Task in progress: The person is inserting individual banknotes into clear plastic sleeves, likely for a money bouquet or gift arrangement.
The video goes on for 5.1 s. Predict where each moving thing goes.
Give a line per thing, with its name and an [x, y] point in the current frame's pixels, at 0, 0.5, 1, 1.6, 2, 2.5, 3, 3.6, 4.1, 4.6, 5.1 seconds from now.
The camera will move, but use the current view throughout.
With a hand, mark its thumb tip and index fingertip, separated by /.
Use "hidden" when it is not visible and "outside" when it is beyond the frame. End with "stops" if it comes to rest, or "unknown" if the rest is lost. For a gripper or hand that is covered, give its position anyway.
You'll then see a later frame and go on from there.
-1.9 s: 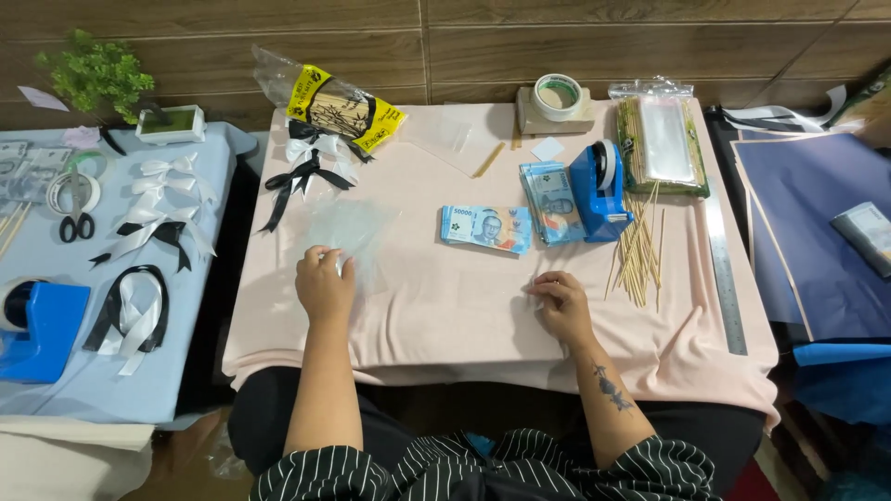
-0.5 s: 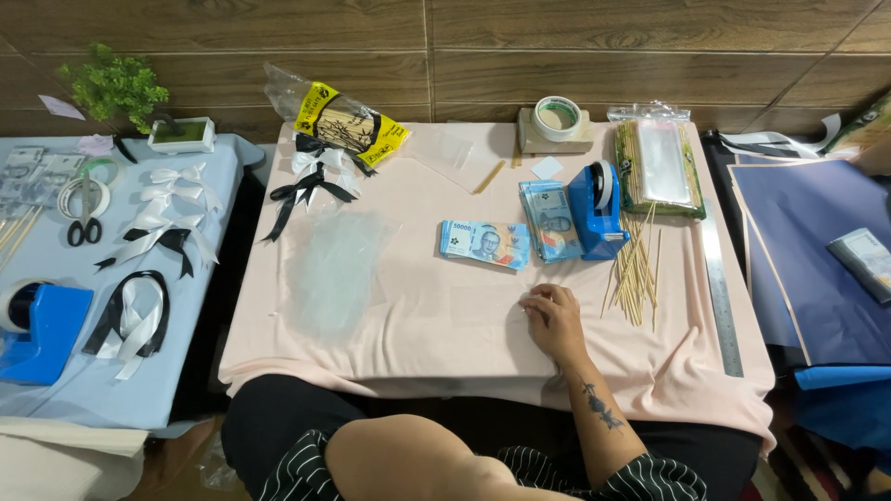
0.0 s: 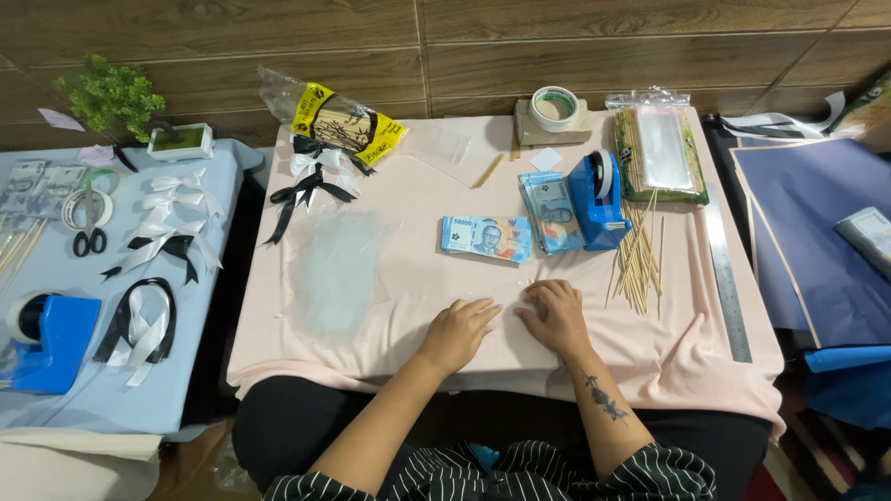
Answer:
clear plastic sleeve: [498, 306] [496, 303] [497, 300] [499, 300] [491, 319] [482, 305] [482, 294] [477, 292] [466, 289] [461, 278] [465, 274]
blue 50000 banknote: [486, 237] [486, 237] [486, 237] [486, 237] [486, 237] [486, 237] [486, 237] [486, 237] [486, 237] [487, 235] [499, 265]
left hand: [488, 326]/[497, 308] [473, 321]/[488, 307] [469, 322]/[481, 307] [472, 329]/[476, 295] [470, 318]/[489, 305] [447, 321]/[464, 303] [441, 300]/[454, 284] [477, 306]/[474, 287] [480, 281]/[477, 274] [467, 272]/[467, 262] [473, 270]/[471, 260]
right hand: [523, 311]/[526, 301] [528, 303]/[532, 303] [530, 301]/[531, 303] [550, 291]/[547, 294] [574, 277]/[541, 277] [521, 304]/[533, 273] [524, 285]/[522, 272] [507, 297]/[496, 273] [494, 290]/[487, 267] [518, 274]/[502, 251] [519, 280]/[547, 268]

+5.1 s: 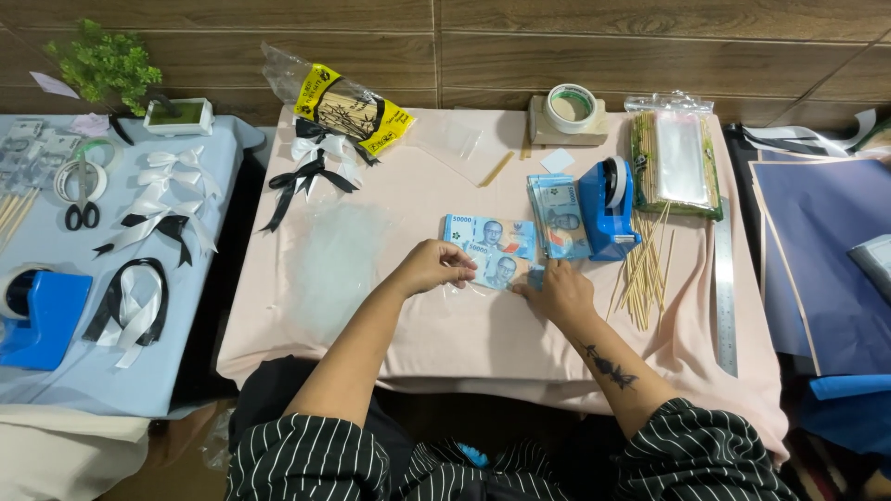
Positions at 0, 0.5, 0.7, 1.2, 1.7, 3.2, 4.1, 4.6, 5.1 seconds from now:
blue 50000 banknote: [501, 270] [504, 293] [520, 278] [532, 256] [533, 270] [519, 275] [501, 280] [486, 286] [479, 287]
left hand: [474, 279]/[472, 267] [475, 280]/[473, 266] [473, 276]/[472, 265] [472, 268]/[470, 258] [474, 282]/[475, 271] [477, 276]/[478, 272] [484, 277]/[486, 267] [485, 281]/[488, 271] [491, 279]/[489, 257]
right hand: [521, 288]/[550, 277] [533, 304]/[539, 281] [546, 287]/[543, 264] [556, 268]/[560, 253] [558, 273]/[561, 256] [546, 281]/[546, 264] [523, 284]/[525, 268] stops

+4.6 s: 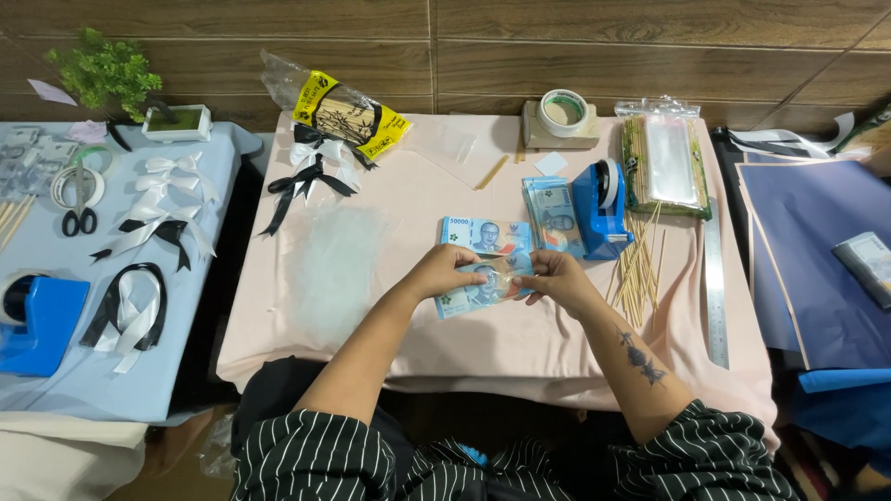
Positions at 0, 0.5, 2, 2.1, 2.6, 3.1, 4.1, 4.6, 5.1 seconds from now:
clear plastic sleeve: [476, 287] [475, 287] [472, 237] [474, 239] [473, 239] [477, 242] [481, 242] [491, 253] [493, 294]
blue 50000 banknote: [483, 285] [476, 287] [471, 237] [474, 239] [471, 239] [475, 242] [481, 242] [491, 253] [493, 294]
left hand: [482, 280]/[485, 270] [489, 278]/[486, 256] [489, 249]/[485, 246] [491, 251]/[486, 249] [486, 250]/[484, 252] [497, 253]/[492, 251] [497, 254]/[490, 243] [452, 250]/[454, 243] [448, 299]/[458, 304]
right hand: [516, 284]/[515, 270] [517, 283]/[517, 273] [521, 258]/[524, 257] [515, 267]/[519, 259] [515, 271]/[513, 257] [529, 260]/[533, 229] [527, 265]/[532, 258] [534, 274]/[534, 264] [547, 293]/[528, 291]

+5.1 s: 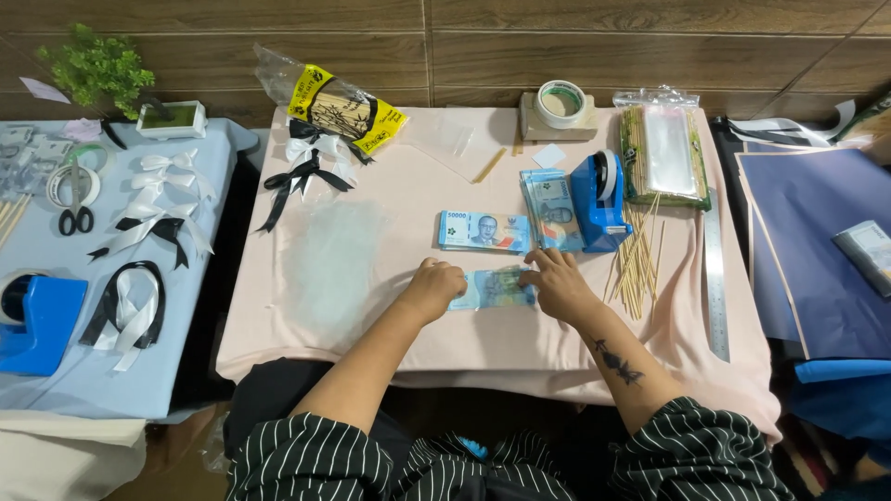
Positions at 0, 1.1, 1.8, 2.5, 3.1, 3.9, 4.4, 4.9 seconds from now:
clear plastic sleeve: [491, 288] [489, 279] [488, 279] [488, 282] [487, 283] [551, 209] stops
blue 50000 banknote: [491, 288] [489, 279] [488, 279] [488, 282] [487, 283] [551, 209] stops
left hand: [447, 293]/[457, 299] [474, 292]/[472, 280] [479, 299]/[486, 276] [482, 303]/[492, 273] [478, 309]/[497, 269] [460, 245]/[453, 205] [374, 266]/[375, 251] [355, 266]/[356, 239]
right hand: [545, 286]/[526, 284] [493, 307]/[504, 271] [487, 309]/[506, 266] [486, 322]/[501, 271] [496, 320]/[502, 291] [566, 244]/[577, 235] [555, 264]/[569, 234] [541, 257]/[567, 235]

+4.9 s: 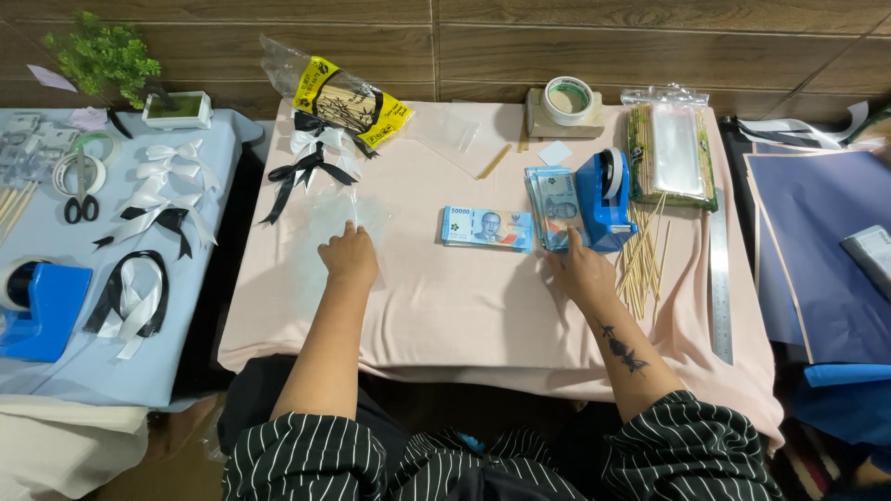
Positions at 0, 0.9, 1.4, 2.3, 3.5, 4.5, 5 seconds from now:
clear plastic sleeve: [351, 223] [499, 276] [503, 275] [501, 282] [481, 276] [481, 267] [478, 263]
blue 50000 banknote: [487, 225] [487, 225] [487, 225] [487, 225] [487, 225] [488, 226] [502, 269]
left hand: [358, 258]/[360, 231] [482, 292]/[496, 270] [496, 282]/[491, 269] [485, 283]/[480, 279] [458, 264]/[458, 262] [468, 269]/[467, 263] [469, 270]/[465, 263]
right hand: [545, 253]/[572, 232] [515, 260]/[529, 243] [506, 287]/[501, 277] [506, 279]/[507, 275] [526, 258]/[527, 259] [519, 271]/[513, 251] [519, 280]/[550, 276]

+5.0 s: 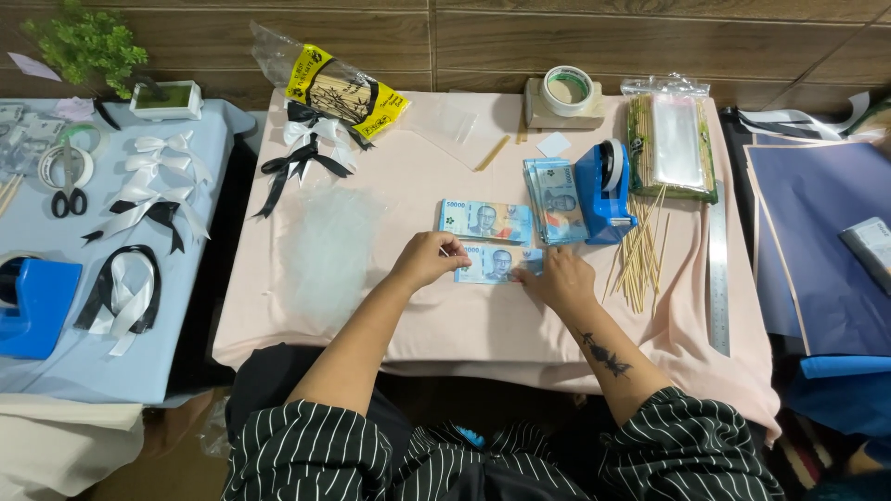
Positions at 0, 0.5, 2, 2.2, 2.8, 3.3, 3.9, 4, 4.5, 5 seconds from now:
clear plastic sleeve: [476, 257] [483, 259] [483, 261] [482, 260] [475, 262] [470, 266] [468, 269] [468, 269] [476, 276] [476, 276]
blue 50000 banknote: [500, 263] [503, 292] [507, 292] [507, 292] [540, 245] [525, 255] [527, 242] [523, 250] [519, 267] [520, 266]
right hand: [517, 274]/[548, 270] [530, 295]/[543, 263] [531, 295]/[560, 271] [535, 300]/[553, 270] [562, 254]/[565, 235] [550, 262]/[548, 249] [550, 253]/[551, 244] [547, 258]/[548, 249] [544, 269]/[542, 256] [543, 270]/[542, 255]

